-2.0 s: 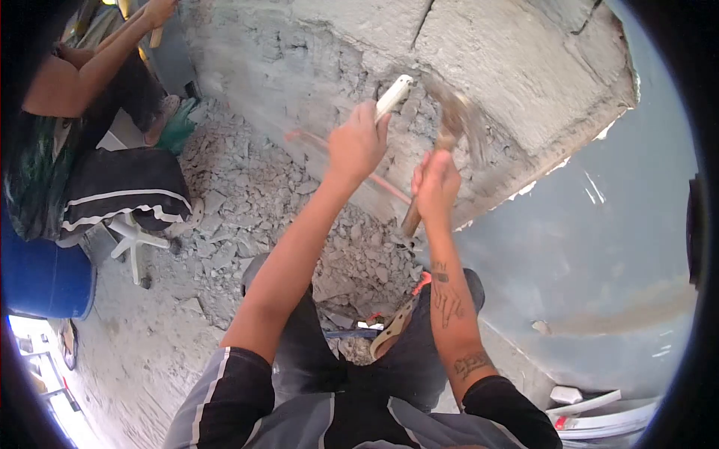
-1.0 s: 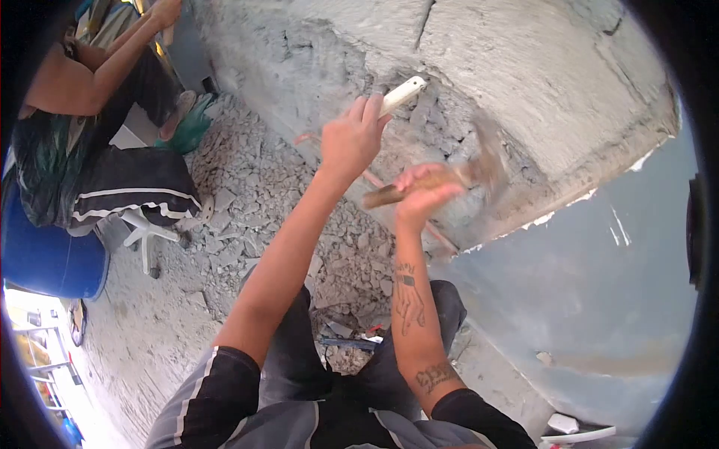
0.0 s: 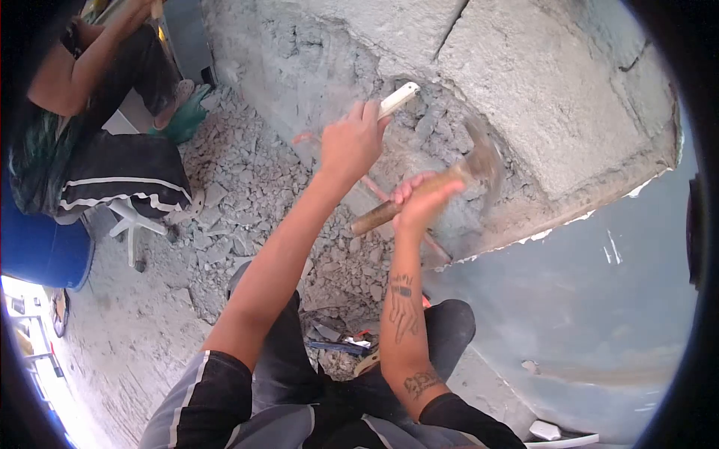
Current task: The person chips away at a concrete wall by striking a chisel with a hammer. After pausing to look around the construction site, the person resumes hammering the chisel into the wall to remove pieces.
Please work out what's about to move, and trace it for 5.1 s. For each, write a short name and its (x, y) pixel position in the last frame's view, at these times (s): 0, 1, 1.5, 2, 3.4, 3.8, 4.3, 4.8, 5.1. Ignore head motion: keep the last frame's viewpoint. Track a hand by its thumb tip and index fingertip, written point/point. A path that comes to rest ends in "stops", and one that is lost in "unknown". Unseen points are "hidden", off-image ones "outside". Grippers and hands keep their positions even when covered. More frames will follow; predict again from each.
wooden-handled claw hammer: (447, 182) (482, 183) (444, 123) (461, 109) (468, 189) (453, 186) (431, 137) (471, 209) (435, 168)
white-handled chisel: (392, 102) (404, 95) (389, 91) (386, 91) (382, 100) (383, 95) (383, 95) (378, 98) (403, 120)
left hand: (386, 118)/(375, 105) (394, 114)/(385, 96) (385, 107)/(375, 97) (381, 107)/(371, 100) (379, 114)/(367, 106) (380, 110)/(366, 105) (379, 107)/(366, 104) (378, 111)/(364, 108) (399, 139)/(389, 130)
right hand: (471, 188)/(423, 180) (493, 211)/(445, 185) (432, 129)/(441, 149) (445, 117)/(448, 151) (473, 210)/(430, 187) (446, 196)/(416, 177) (454, 134)/(411, 156) (473, 236)/(431, 199) (443, 165)/(418, 194)

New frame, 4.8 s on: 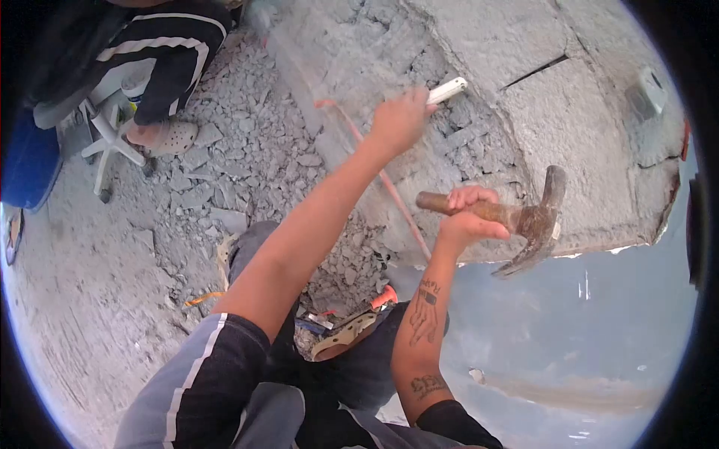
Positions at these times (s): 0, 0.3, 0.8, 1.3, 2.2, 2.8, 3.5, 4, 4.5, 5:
wooden-handled claw hammer: (508, 217) (474, 174) (525, 117) (493, 81) (502, 88) (498, 167) (469, 219) (413, 221) (403, 235) (404, 235)
white-handled chisel: (440, 94) (460, 123) (434, 86) (440, 90) (423, 91) (465, 122) (425, 119) hidden hidden hidden
left hand: (436, 106)/(423, 97) (452, 137)/(443, 126) (426, 92)/(424, 103) (436, 101)/(427, 107) (419, 96)/(411, 104) (460, 130)/(443, 129) (422, 133)/(412, 118) (328, 225)/(327, 213) (327, 217)/(326, 203) (331, 221)/(326, 208)
right hand: (509, 238)/(471, 198) (485, 174)/(448, 190) (513, 135)/(510, 140) (493, 94)/(506, 100) (491, 104)/(501, 114) (497, 174)/(488, 185) (466, 214)/(450, 226) (397, 226)/(397, 215) (410, 213)/(398, 211) (410, 213)/(400, 213)

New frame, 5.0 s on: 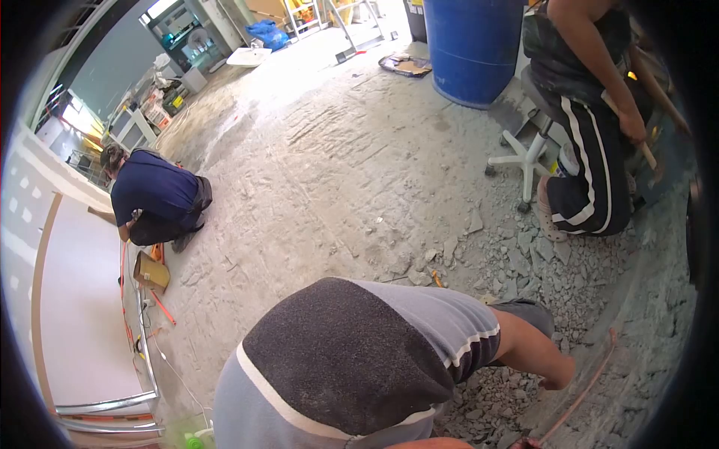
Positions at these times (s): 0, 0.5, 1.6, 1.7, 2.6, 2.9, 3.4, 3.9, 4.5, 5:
wooden-handled claw hammer: (525, 445) (524, 446) (526, 446) (526, 445) outside outside outside outside outside outside
white-handled chisel: hidden hidden hidden hidden (569, 412) (563, 412) (571, 341) (596, 363) (610, 432) hidden
left hand: (538, 382)/(544, 374) (536, 381)/(541, 376) (531, 380)/(537, 376) (532, 380)/(537, 377) (560, 408)/(565, 400) (558, 395)/(562, 392) (553, 333)/(557, 327) (577, 360)/(582, 351) (603, 434)/(614, 423) (617, 434)/(627, 423)
right hand: (545, 441)/(544, 434) (545, 444)/(543, 439) (543, 447)/(539, 446) (544, 447)/(538, 446) (547, 448)/(546, 440) (522, 448)/(520, 440) (537, 405)/(535, 399) outside/(531, 442) outside outside

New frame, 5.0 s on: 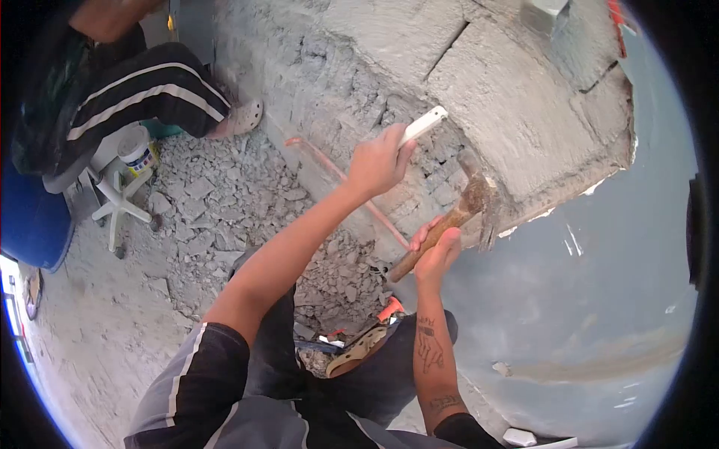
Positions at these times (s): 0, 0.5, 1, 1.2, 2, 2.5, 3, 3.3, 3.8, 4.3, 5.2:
wooden-handled claw hammer: (451, 222) (444, 168) (469, 163) (440, 158) (430, 170) (456, 196) (428, 181) (445, 175) (428, 154) (414, 146) (439, 210)
white-handled chisel: (418, 128) (415, 118) (411, 112) (411, 114) (402, 123) (398, 109) (405, 114) (402, 112) (395, 110) (389, 112) (403, 119)
left hand: (413, 141)/(403, 126) (410, 130)/(399, 127) (406, 125)/(396, 121) (406, 127)/(394, 125) (395, 136)/(381, 135) (391, 122)/(379, 116) (400, 129)/(387, 126) (397, 129)/(383, 126) (389, 122)/(376, 120) (391, 123)/(377, 122) (394, 131)/(385, 121)
right hand: (460, 229)/(431, 222) (454, 171)/(437, 180) (460, 161)/(441, 180) (438, 153)/(421, 177) (431, 172)/(414, 190) (463, 201)/(427, 198) (434, 184)/(411, 191) (461, 187)/(429, 178) (429, 149)/(409, 172) (427, 142)/(412, 161) (446, 221)/(412, 211)

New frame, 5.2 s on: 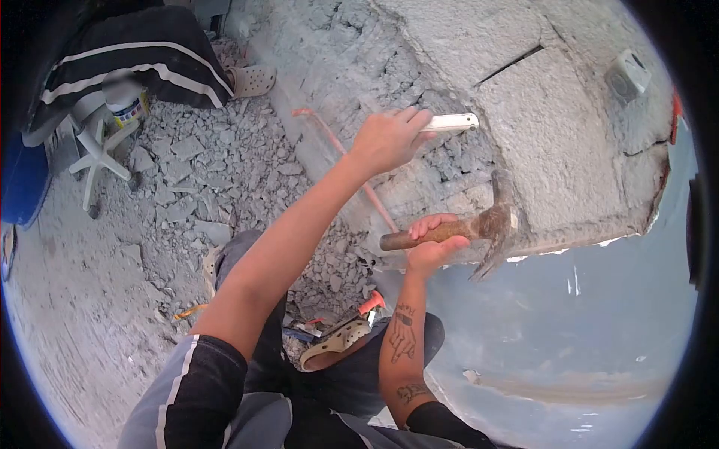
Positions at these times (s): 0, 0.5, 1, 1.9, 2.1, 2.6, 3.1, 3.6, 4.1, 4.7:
wooden-handled claw hammer: (463, 229) (481, 214) (437, 152) (445, 215) (433, 210) (441, 203) (429, 214) (416, 153) (435, 193) (429, 196)
white-handled chisel: (445, 122) (428, 105) (446, 97) (431, 111) (431, 116) (435, 112) (431, 104) (433, 106) (430, 106) (405, 97)
left hand: (432, 132)/(424, 119) (425, 118)/(418, 117) (428, 123)/(420, 120) (424, 118)/(420, 101) (416, 122)/(418, 105) (424, 120)/(425, 101) (418, 113)/(419, 96) (421, 117)/(421, 99) (420, 115)/(420, 97) (401, 106)/(383, 110)
right hand: (471, 244)/(432, 222) (476, 225)/(454, 205) (418, 166)/(446, 164) (461, 232)/(417, 206) (448, 230)/(405, 202) (449, 221)/(419, 185) (430, 236)/(409, 186) (428, 165)/(392, 157) (448, 211)/(408, 178) (444, 209)/(402, 186)

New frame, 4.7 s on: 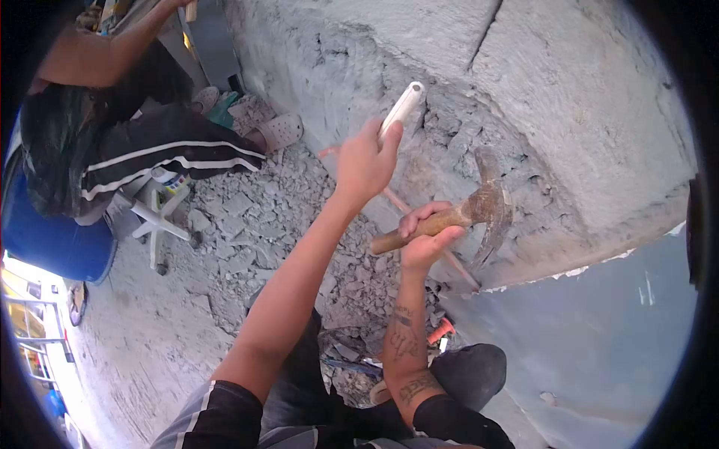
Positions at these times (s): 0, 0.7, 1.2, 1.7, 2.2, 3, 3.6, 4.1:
wooden-handled claw hammer: (452, 219) (522, 211) (490, 241) (439, 145) (450, 129) (462, 236) (456, 225) (494, 194)
white-handled chisel: (399, 111) (414, 98) (423, 104) (421, 115) (419, 126) (415, 112) (408, 104) (404, 101)
left hand: (394, 124)/(383, 133) (412, 111)/(410, 123) (425, 128)/(414, 128) (430, 141)/(421, 112) (427, 131)/(411, 132) (406, 126)/(396, 115) (395, 118)/(391, 111) (395, 115)/(389, 114)
right hand: (468, 232)/(423, 212) (524, 232)/(490, 206) (447, 209)/(464, 199) (435, 161)/(461, 169) (449, 147)/(471, 161) (483, 246)/(444, 232) (440, 244)/(432, 221) (438, 180)/(450, 179)

